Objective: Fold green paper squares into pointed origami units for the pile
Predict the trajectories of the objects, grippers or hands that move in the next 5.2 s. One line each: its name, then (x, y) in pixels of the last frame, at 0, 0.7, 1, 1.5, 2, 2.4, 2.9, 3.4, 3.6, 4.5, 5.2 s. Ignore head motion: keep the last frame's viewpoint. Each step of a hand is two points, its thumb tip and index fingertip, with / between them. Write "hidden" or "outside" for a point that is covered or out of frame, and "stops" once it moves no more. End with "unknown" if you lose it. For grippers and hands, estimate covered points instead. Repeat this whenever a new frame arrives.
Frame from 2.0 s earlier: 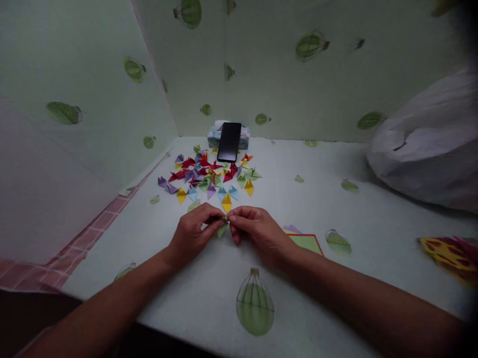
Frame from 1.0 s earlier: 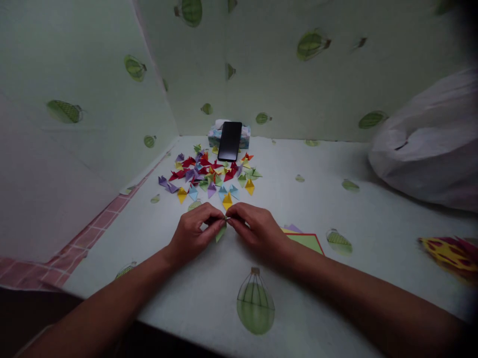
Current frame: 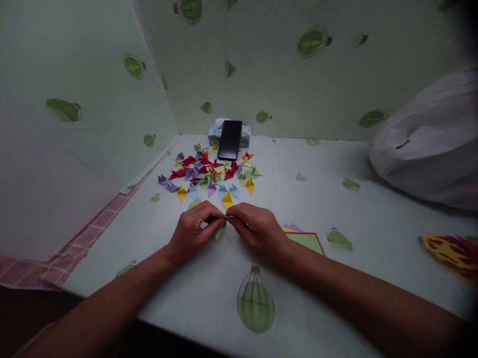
green pointed origami unit: (221, 230) (221, 229) (221, 229) (221, 228) (222, 229) (222, 229) (222, 229) (225, 222) (225, 223) (221, 228) (210, 207)
left hand: (224, 219)/(224, 221) (224, 218)/(225, 219) (224, 218)/(224, 220) (223, 218)/(225, 220) (224, 219)/(225, 221) (224, 219)/(225, 220) (224, 219)/(225, 222) (222, 219)/(226, 221) (222, 221)/(227, 221) (223, 218)/(224, 221) (209, 198)/(210, 199)
right hand: (231, 219)/(225, 221) (231, 219)/(230, 222) (231, 219)/(229, 223) (228, 218)/(229, 220) (228, 218)/(229, 220) (229, 219)/(230, 222) (232, 222)/(232, 225) (227, 214)/(232, 222) (226, 216)/(232, 222) (227, 220)/(230, 221) (239, 198)/(241, 200)

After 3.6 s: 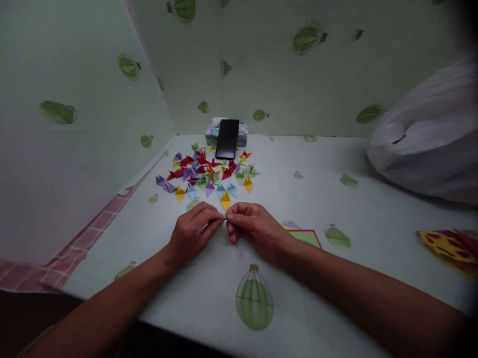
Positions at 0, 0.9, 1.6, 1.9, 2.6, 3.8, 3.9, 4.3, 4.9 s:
green pointed origami unit: (223, 222) (219, 228) (208, 207) (206, 204) (209, 201) (208, 203) stops
left hand: (220, 220)/(225, 220) (220, 218)/(222, 221) (207, 198)/(208, 199) (204, 199)/(206, 199) (205, 201)/(206, 195) (205, 201)/(206, 198) (205, 201)/(206, 197) (205, 202)/(207, 196) (203, 202)/(204, 202)
right hand: (223, 215)/(229, 221) (225, 220)/(227, 220) (236, 197)/(239, 199) (237, 196)/(240, 199) (296, 203)/(299, 210) (317, 225)/(317, 230) stops

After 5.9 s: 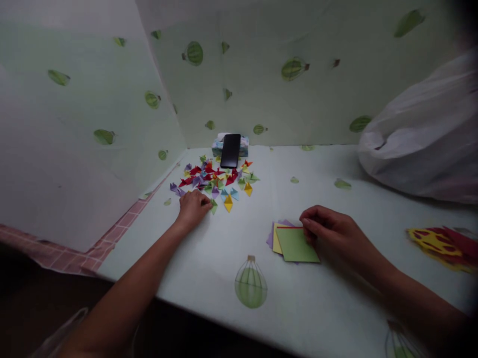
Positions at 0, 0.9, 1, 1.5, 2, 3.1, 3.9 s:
green paper square: (297, 245) (297, 245) (297, 245) (297, 245) (297, 245) (296, 245) (299, 230)
left hand: (209, 204)/(210, 206) (209, 203)/(209, 204) (209, 203)/(208, 203) (208, 203)/(209, 201) (207, 199)/(207, 197) (291, 258)/(293, 240) (285, 236)/(290, 240)
right hand: (301, 218)/(303, 225) (304, 220)/(305, 227) (304, 221)/(304, 227) (304, 222)/(302, 229) (307, 222)/(304, 228) (300, 262)/(284, 229) (305, 238)/(289, 227)

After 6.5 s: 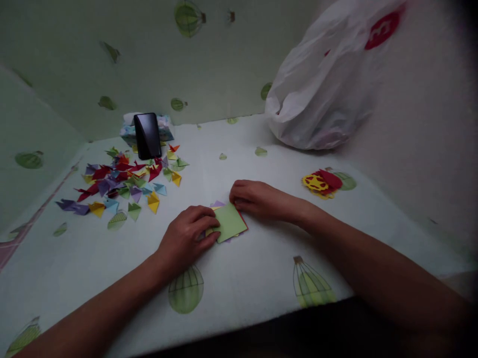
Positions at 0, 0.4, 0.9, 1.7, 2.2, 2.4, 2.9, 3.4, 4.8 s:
green paper square: (229, 223) (226, 224) (226, 225) (228, 225) (218, 217) (218, 217) (208, 218) (206, 209) (208, 219)
left hand: (216, 230)/(220, 226) (219, 234)/(219, 218) (219, 232)/(216, 235) (214, 229)/(217, 232) (204, 222)/(201, 229) (196, 216)/(202, 220) (201, 221)/(204, 223) (198, 223)/(195, 213) (195, 225)/(189, 234)
right hand: (238, 205)/(235, 209) (241, 220)/(235, 215) (239, 225)/(233, 217) (239, 224)/(238, 215) (228, 212)/(212, 197) (221, 212)/(227, 224) (222, 216)/(212, 221) (221, 219)/(207, 219) (220, 216)/(235, 226)

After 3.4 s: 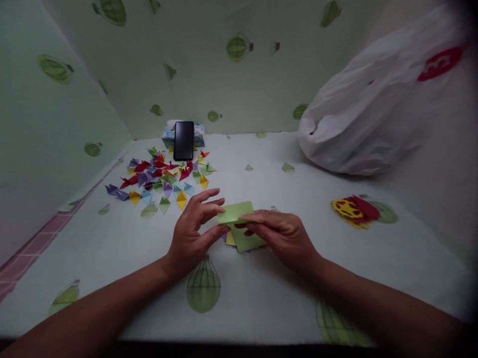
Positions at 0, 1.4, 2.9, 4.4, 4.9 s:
green paper square: (236, 214) (236, 223) (237, 225) (236, 234) (235, 242)
left hand: (226, 226)/(225, 216) (223, 227)/(216, 234) (223, 227)/(215, 235) (232, 233)/(234, 242) (233, 237)/(233, 248)
right hand: (249, 225)/(237, 223) (248, 223)/(261, 235) (248, 223)/(262, 236) (242, 231)/(258, 241) (238, 237)/(247, 247)

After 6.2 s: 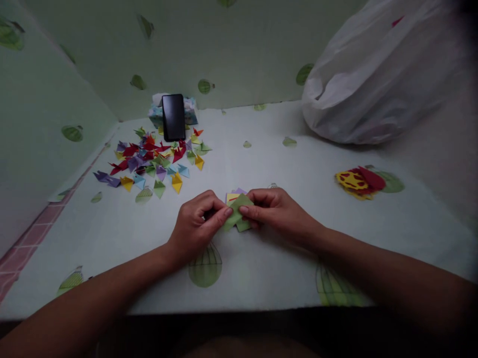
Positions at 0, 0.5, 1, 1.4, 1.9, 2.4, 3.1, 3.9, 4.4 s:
green paper square: (238, 209) (240, 205) (234, 203) (234, 205) (233, 210) (229, 213) (226, 214) (227, 216) (229, 223)
left hand: (229, 208)/(226, 219) (233, 208)/(227, 221) (236, 211)/(228, 218) (230, 203)/(220, 213) (228, 202)/(225, 214) (231, 200)/(233, 215) (228, 198)/(227, 205) (231, 201)/(227, 207) (233, 204)/(233, 216)
right hand: (237, 209)/(251, 219) (238, 208)/(245, 217) (235, 210)/(245, 224) (246, 190)/(253, 205) (242, 196)/(250, 214) (241, 213)/(248, 222) (238, 207)/(245, 221) (239, 203)/(248, 218) (239, 214)/(245, 220)

